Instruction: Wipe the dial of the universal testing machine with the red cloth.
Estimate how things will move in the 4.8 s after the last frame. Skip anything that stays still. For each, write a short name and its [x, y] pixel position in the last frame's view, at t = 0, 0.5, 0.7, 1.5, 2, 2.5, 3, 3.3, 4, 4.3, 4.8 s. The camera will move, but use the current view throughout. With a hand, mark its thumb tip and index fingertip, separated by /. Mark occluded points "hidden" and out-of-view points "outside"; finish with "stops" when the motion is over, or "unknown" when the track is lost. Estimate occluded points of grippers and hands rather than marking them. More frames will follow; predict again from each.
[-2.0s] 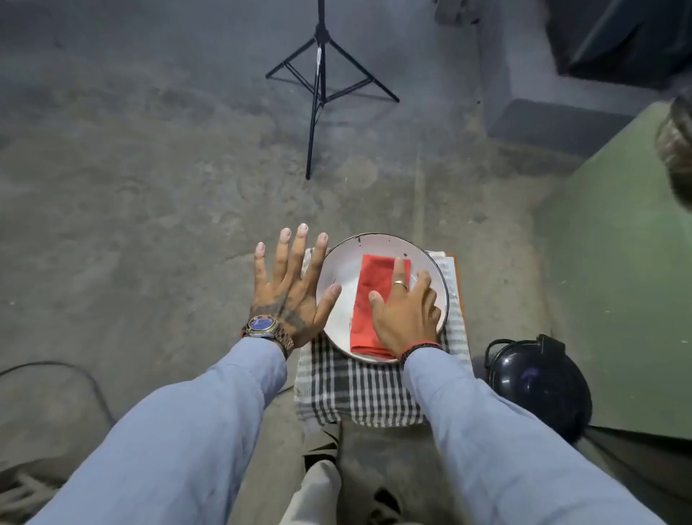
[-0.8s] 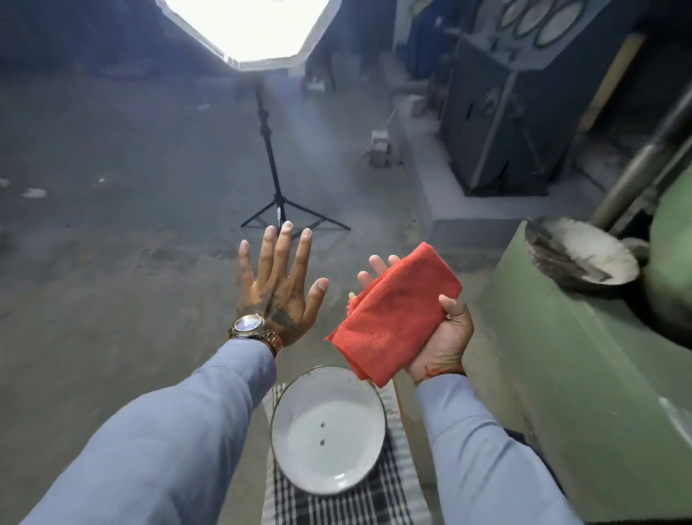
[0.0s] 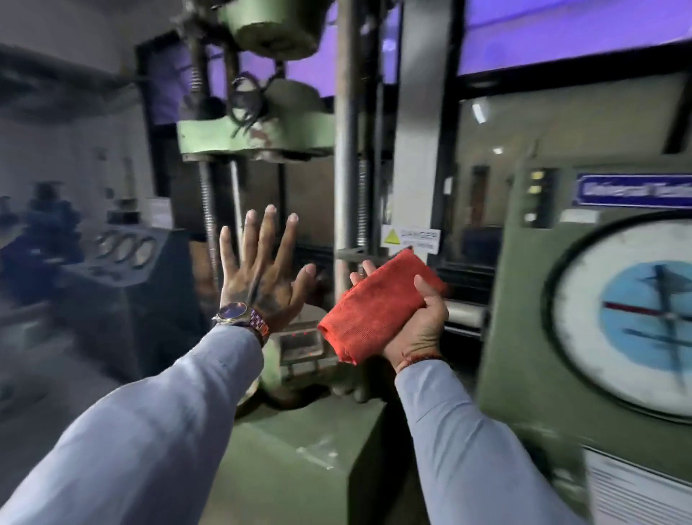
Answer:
red cloth: [379, 306] outside outside [687, 255] outside [664, 250] outside [679, 252] outside outside outside
left hand: [311, 267]/[290, 218] [650, 281]/[626, 237] [666, 278]/[646, 240] [618, 280]/[594, 252] [620, 284]/[590, 255] [620, 284]/[590, 254] [627, 280]/[594, 251] [629, 281]/[593, 252] [628, 281]/[590, 252] [628, 281]/[590, 253] [623, 287]/[589, 256]
right hand: [407, 280]/[375, 267] outside outside [638, 244]/[651, 222] outside [623, 247]/[621, 223] outside [634, 249]/[635, 224] outside [650, 242]/[659, 216] [676, 245]/[691, 219]

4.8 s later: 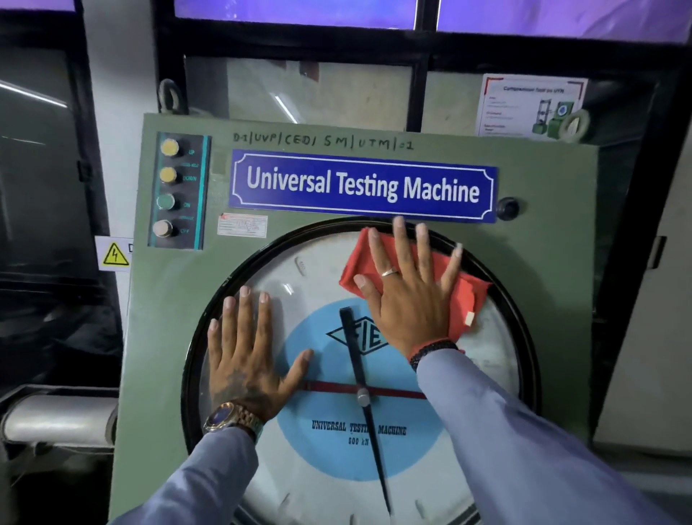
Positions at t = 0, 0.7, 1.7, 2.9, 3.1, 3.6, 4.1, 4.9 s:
red cloth: [414, 281] [374, 274] [308, 254] [339, 242] [412, 244] [421, 264] [395, 279] [357, 287]
left hand: [304, 352]/[257, 299] [304, 351]/[258, 298] [305, 347]/[259, 298] [315, 335]/[266, 286] [320, 332]/[267, 283] [319, 331]/[265, 286] [301, 355]/[249, 307] [289, 360]/[247, 308]
right hand: [364, 275]/[381, 230] [310, 280]/[313, 233] [252, 272]/[245, 226] [288, 266]/[287, 214] [361, 259]/[376, 207] [361, 271]/[364, 223] [356, 290]/[356, 248] [300, 296]/[333, 238]

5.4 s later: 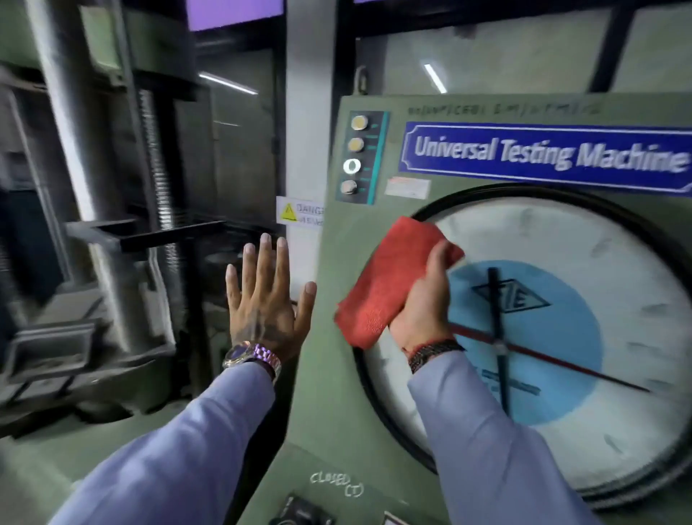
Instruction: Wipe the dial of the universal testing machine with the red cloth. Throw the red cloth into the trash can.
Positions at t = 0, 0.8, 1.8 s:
red cloth: [393, 279] outside outside
left hand: [308, 284]/[277, 242] outside outside
right hand: [441, 234]/[403, 232] outside outside

